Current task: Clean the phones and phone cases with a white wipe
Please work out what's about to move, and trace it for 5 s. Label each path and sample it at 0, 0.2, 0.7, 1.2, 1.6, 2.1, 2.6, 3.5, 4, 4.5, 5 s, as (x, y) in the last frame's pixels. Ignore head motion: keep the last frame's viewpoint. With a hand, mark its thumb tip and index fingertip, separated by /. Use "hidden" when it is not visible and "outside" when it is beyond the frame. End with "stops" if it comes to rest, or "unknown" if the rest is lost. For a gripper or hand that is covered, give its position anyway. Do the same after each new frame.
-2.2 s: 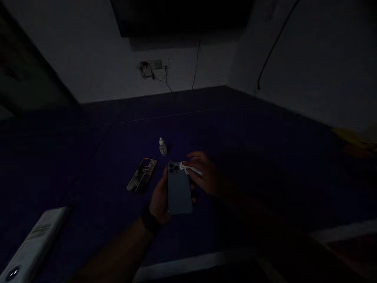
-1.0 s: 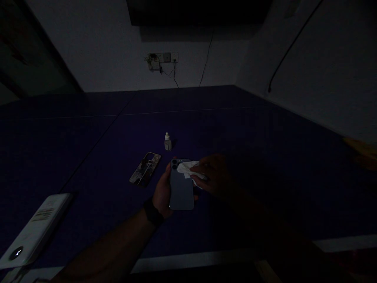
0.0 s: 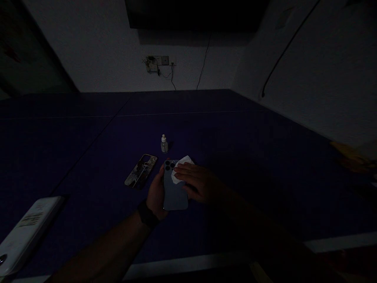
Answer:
blue smartphone: (176, 186) (177, 187) (176, 187) (177, 189) (178, 190) (178, 190) (178, 190) (180, 191) (179, 192) (179, 191) (182, 193)
white wipe: (181, 167) (184, 160) (185, 163) (183, 165) (186, 163) (184, 169) (186, 172) (190, 165) (185, 167) (187, 170) (189, 166)
left hand: (167, 168)/(172, 161) (169, 168)/(177, 163) (167, 168)/(174, 162) (168, 169)/(178, 164) (169, 169)/(176, 163) (170, 170)/(176, 163) (170, 170)/(174, 163) (169, 170)/(180, 166) stops
right hand: (181, 189)/(170, 176) (183, 185)/(175, 165) (185, 182)/(173, 172) (186, 171)/(177, 166) (187, 169)/(181, 165) (184, 173)/(180, 170) (186, 177)/(181, 176) (188, 171)/(184, 171) (186, 171)/(182, 171) (187, 174)/(183, 175) (187, 172)/(182, 172)

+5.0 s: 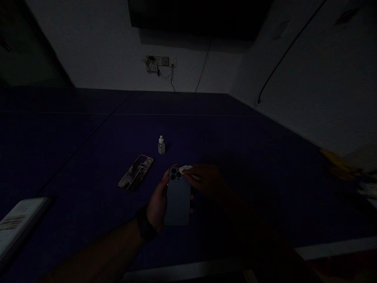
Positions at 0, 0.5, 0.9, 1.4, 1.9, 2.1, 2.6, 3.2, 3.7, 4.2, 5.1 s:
white wipe: (186, 169) (182, 169) (183, 168) (178, 168) (174, 171) (180, 172) (180, 172) (178, 171) (179, 168) (180, 170) (182, 170)
left hand: (169, 174)/(176, 167) (171, 174)/(178, 168) (169, 173)/(179, 170) (172, 175)/(179, 170) (169, 174)/(177, 171) (166, 173)/(175, 168) (168, 173)/(175, 167) (170, 174)/(182, 174) (171, 174)/(181, 172) (170, 174)/(180, 170) (171, 174)/(179, 169)
right hand: (183, 175)/(179, 175) (180, 175)/(175, 175) (181, 173)/(178, 173) (177, 174)/(173, 173) (172, 179)/(169, 179) (177, 178)/(174, 177) (176, 177)/(175, 177) (178, 176)/(174, 175) (180, 173)/(175, 171) (182, 174)/(177, 172) (182, 174)/(178, 175)

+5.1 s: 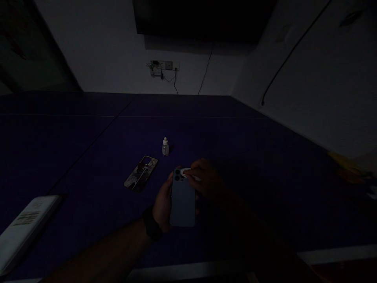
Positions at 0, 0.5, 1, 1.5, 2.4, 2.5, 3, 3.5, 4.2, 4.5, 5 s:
left hand: (175, 175)/(183, 171) (174, 175)/(182, 171) (175, 176)/(183, 172) (175, 176)/(186, 174) (176, 176)/(185, 172) (176, 176)/(186, 173) (174, 176)/(185, 173) (177, 173)/(180, 165) (180, 189)/(179, 181) (179, 218)/(179, 187) (189, 224)/(196, 218)
right hand: (186, 175)/(182, 176) (188, 175)/(184, 176) (184, 176)/(180, 176) (184, 174)/(179, 174) (186, 173)/(180, 172) (182, 175)/(177, 174) (183, 175)/(178, 173) (183, 170)/(182, 165) (182, 174)/(178, 172) (182, 175)/(178, 173) (190, 168)/(186, 170)

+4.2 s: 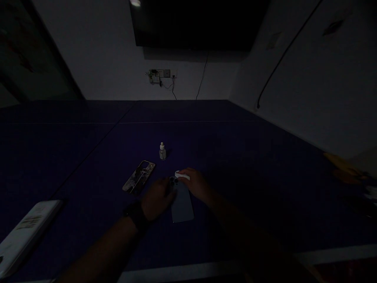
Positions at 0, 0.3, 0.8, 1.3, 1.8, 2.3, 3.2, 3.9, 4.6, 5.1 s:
white wipe: (182, 175) (184, 177) (188, 178) (172, 182) (173, 188) (176, 181) (176, 181) (174, 185) (174, 186) (183, 178)
left hand: (176, 192)/(176, 184) (176, 221)/(176, 190) (184, 226)/(191, 220) (184, 239)/(194, 227) (184, 245)/(193, 236) unknown
right hand: (179, 177)/(175, 175) (178, 179)/(175, 176) (186, 171)/(183, 174) (173, 188)/(168, 187) (177, 192)/(171, 190) (178, 188)/(171, 185) (179, 184)/(174, 184) (177, 189)/(170, 188) (176, 189)/(170, 187) (185, 183)/(178, 181)

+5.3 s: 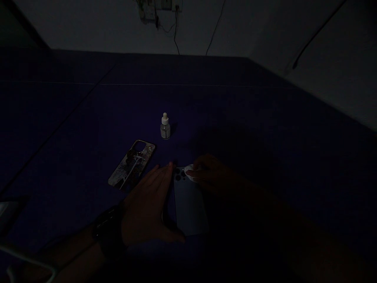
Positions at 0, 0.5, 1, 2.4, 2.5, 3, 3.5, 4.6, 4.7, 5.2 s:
white wipe: (190, 172) (197, 173) (197, 171) (203, 174) (200, 177) (194, 189) (199, 192) (197, 186) (196, 188) (202, 199)
right hand: (197, 179)/(186, 175) (199, 181)/(191, 177) (204, 180)/(192, 171) (211, 185)/(193, 176) (211, 188)/(192, 177) (207, 197)/(189, 191) (210, 199)/(191, 196) (212, 196)/(190, 189) (209, 199)/(189, 192) (212, 207)/(194, 204)

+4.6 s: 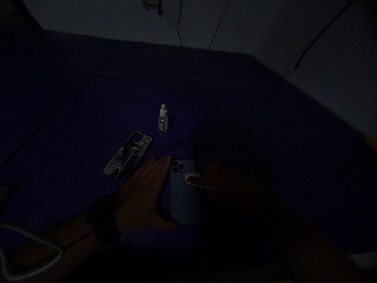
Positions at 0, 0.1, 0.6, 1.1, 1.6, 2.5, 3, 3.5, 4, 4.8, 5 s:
white wipe: (193, 178) (191, 181) (196, 191) (189, 185) (190, 178) (190, 183) (190, 186) (195, 188) (179, 175) (187, 187) (185, 176)
left hand: (177, 235)/(174, 157) (177, 236)/(174, 157) (177, 238)/(175, 157) (177, 237)/(175, 157) (178, 236)/(174, 158) (178, 233)/(175, 158) (177, 238)/(174, 158) (177, 232)/(174, 158) (177, 227)/(175, 159) stops
right hand: (207, 189)/(186, 182) (204, 191)/(184, 184) (206, 198)/(189, 195) (204, 194)/(185, 188) (204, 191)/(185, 184) (203, 194)/(184, 187) (203, 196)/(184, 191) (206, 195)/(188, 193) (189, 190)/(170, 180) (194, 198)/(180, 194) (190, 192)/(177, 181)

